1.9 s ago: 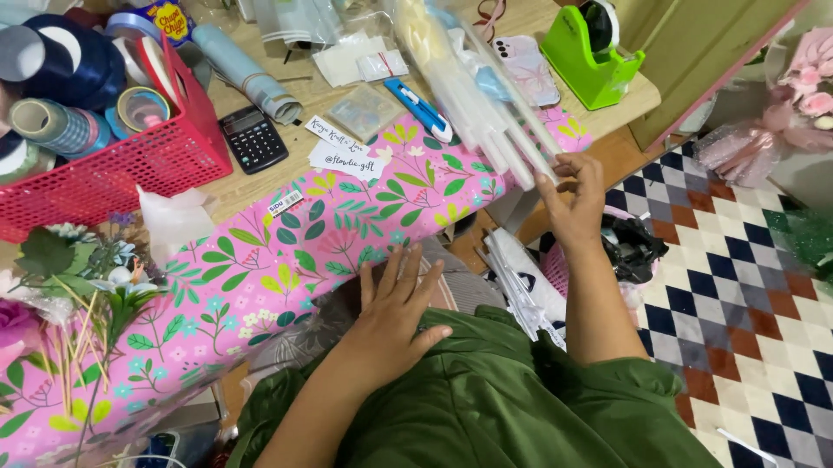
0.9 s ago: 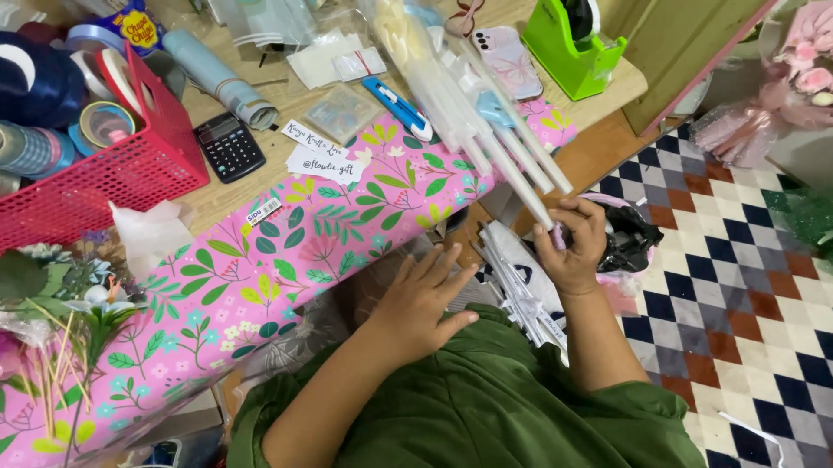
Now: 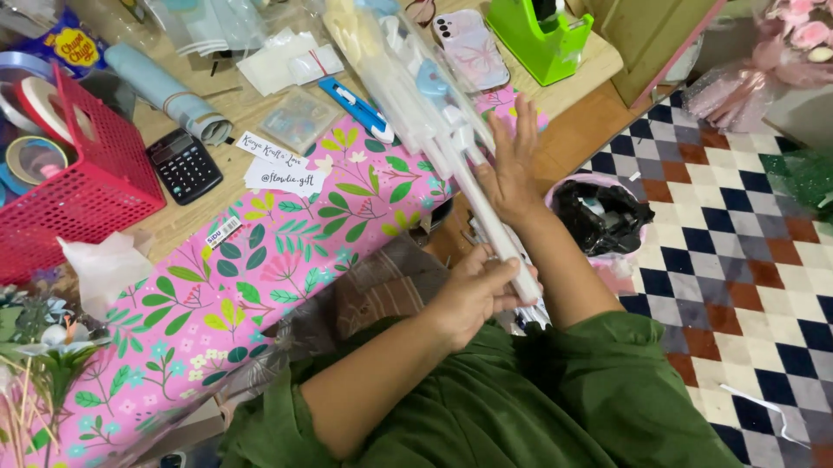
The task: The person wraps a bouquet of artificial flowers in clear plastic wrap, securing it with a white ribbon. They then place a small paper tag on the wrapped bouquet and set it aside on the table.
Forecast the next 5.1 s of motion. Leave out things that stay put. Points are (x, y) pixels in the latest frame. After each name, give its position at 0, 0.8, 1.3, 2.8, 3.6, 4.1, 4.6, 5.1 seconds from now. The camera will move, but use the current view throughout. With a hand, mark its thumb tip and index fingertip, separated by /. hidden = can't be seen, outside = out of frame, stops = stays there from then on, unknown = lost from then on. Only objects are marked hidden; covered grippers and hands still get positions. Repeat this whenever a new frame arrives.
rolled clear plastic bag with white ribbon handles: (458, 166) (479, 246) (399, 319) (224, 421) (225, 464) (185, 458) (157, 436) outside
left hand: (517, 262)/(515, 251) outside outside (180, 435)/(181, 424) (245, 452)/(230, 443) (209, 454)/(183, 432) (192, 461)/(178, 414) outside
right hand: (479, 162)/(489, 109) (453, 121)/(482, 71) (410, 198)/(407, 190) (314, 437)/(290, 365) (273, 454)/(270, 439) (307, 448)/(268, 417) (317, 455)/(270, 432) (265, 257)/(254, 234)

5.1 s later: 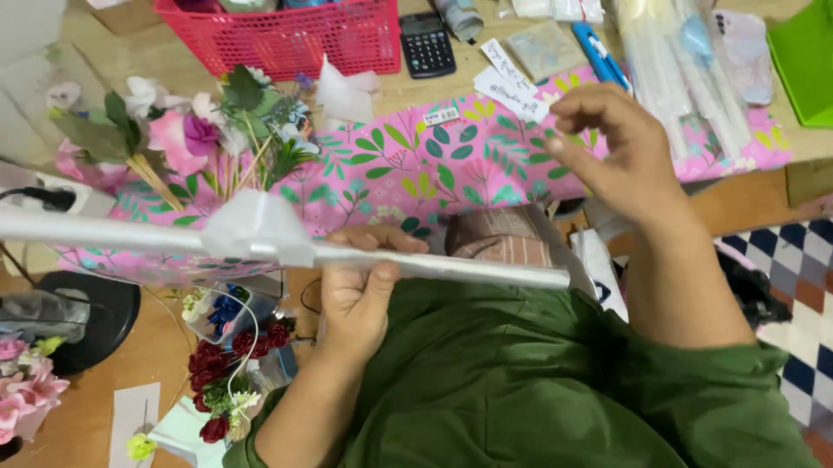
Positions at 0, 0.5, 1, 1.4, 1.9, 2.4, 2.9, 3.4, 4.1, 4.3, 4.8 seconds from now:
rolled clear plastic bag with white ribbon handles: (258, 247) (273, 286) (282, 273) (302, 273) (308, 328) (347, 382) (389, 355) (439, 256) (500, 249) (505, 247) (505, 259)
left hand: (385, 265)/(374, 250) (399, 268)/(375, 250) (415, 265)/(387, 241) (430, 261)/(399, 244) (440, 278)/(408, 279) (447, 283)/(436, 300) (418, 322)/(443, 291) (515, 291)/(508, 243) (512, 250)/(531, 212) (511, 252)/(535, 209) (520, 249)/(534, 190)
right hand: (549, 141)/(555, 116) (469, 254)/(463, 237) (469, 262)/(463, 245) (463, 265)/(446, 265) (478, 275)/(498, 261) (460, 282)/(495, 264) (478, 253)/(487, 225) (552, 206)/(583, 175) (542, 242)/(587, 205) (551, 243)/(595, 203) (540, 246)/(603, 175)

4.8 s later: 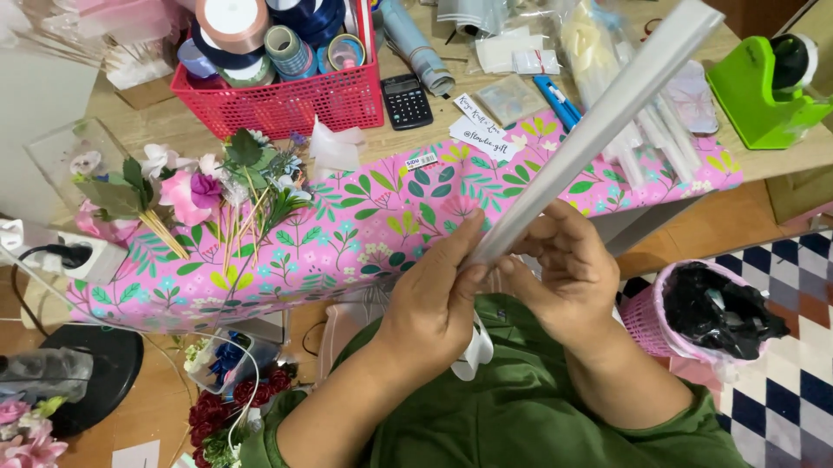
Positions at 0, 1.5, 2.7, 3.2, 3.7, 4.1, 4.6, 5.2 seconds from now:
rolled clear plastic bag with white ribbon handles: (466, 276) (473, 283) (461, 298) (446, 294) (443, 294) (434, 290) stops
left hand: (475, 264)/(478, 212) (463, 267)/(429, 222) (442, 272)/(427, 216) (444, 269)/(408, 215) (439, 275)/(411, 225) (437, 265)/(404, 207) (438, 275)/(412, 218) (434, 272)/(402, 215)
right hand: (501, 264)/(545, 197) (462, 247)/(470, 218) (456, 263)/(442, 258) (445, 260)/(426, 251) (439, 238)/(442, 245) (437, 241)/(428, 246) (435, 244)/(436, 248) (438, 249)/(433, 247)

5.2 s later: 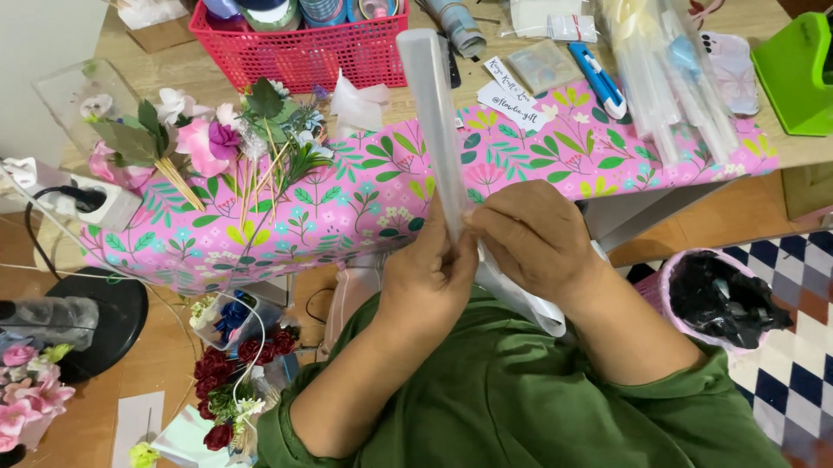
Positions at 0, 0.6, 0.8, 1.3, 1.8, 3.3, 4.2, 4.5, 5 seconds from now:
rolled clear plastic bag with white ribbon handles: (466, 260) (472, 263) (473, 263) (474, 264) (474, 263) (487, 273) (506, 278) (497, 275) (500, 293)
left hand: (464, 242)/(436, 180) (474, 244)/(448, 185) (474, 242)/(448, 186) (477, 243)/(453, 190) (475, 248)/(452, 189) (469, 243)/(478, 227) (474, 247)/(467, 216) (470, 253)/(470, 237) (468, 237)/(472, 238)
right hand: (477, 216)/(470, 214) (486, 240)/(464, 227) (488, 236)/(468, 223) (489, 230)/(473, 221) (482, 212)/(478, 212) (508, 200)/(488, 198) (484, 235)/(488, 223) (490, 228)/(493, 227) (481, 241)/(479, 239)

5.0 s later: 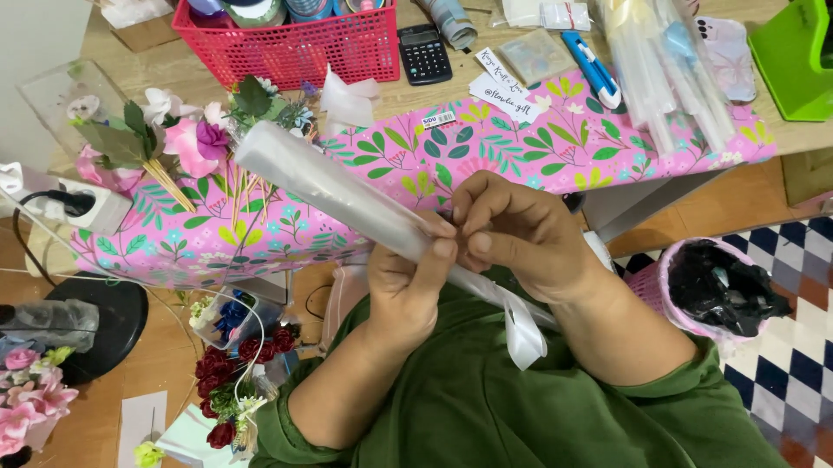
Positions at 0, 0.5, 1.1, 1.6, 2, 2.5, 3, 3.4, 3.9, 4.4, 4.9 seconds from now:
rolled clear plastic bag with white ribbon handles: (492, 291) (493, 294) (486, 283) (486, 249) (483, 237) (430, 228) (405, 200) (398, 211) (417, 208) (438, 192) (434, 189)
left hand: (458, 236)/(463, 236) (459, 254)/(469, 253) (408, 260)/(412, 264) (358, 213)/(352, 205) (365, 199)/(358, 190) (271, 197)/(253, 162) (449, 236)/(409, 189) (429, 221)/(393, 188) (447, 225)/(417, 189) (448, 218)/(431, 171) (441, 212)/(427, 165)
right hand: (473, 239)/(471, 236) (485, 241)/(488, 244) (542, 156)/(548, 158) (612, 174)/(611, 173) (578, 235)/(585, 185) (543, 261)/(538, 229) (504, 256)/(505, 228) (491, 266)/(490, 237) (477, 263)/(476, 230) (469, 250)/(463, 229) (465, 253)/(463, 237)

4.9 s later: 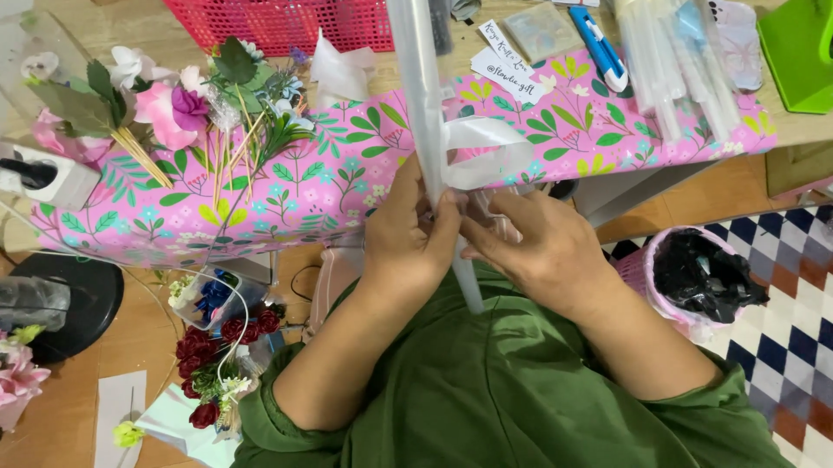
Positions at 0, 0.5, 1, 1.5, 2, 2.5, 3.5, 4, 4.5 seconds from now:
rolled clear plastic bag with white ribbon handles: (436, 169) (460, 176) (444, 166) (463, 171) (431, 146) (448, 159) (442, 145) (445, 146) (458, 149)
left hand: (443, 194)/(428, 142) (462, 205)/(459, 160) (457, 186)/(447, 140) (459, 199)/(458, 153) (445, 173)/(422, 123) (454, 187)/(445, 136) (463, 189)/(455, 165) (463, 190)/(447, 156) (468, 194)/(449, 164)
right hand: (467, 239)/(465, 222) (463, 239)/(474, 244) (462, 234)/(461, 228) (462, 244)/(470, 252) (462, 227)/(462, 222) (457, 233)/(461, 244) (476, 226)/(471, 214) (472, 223)/(467, 220) (468, 226)/(468, 227)

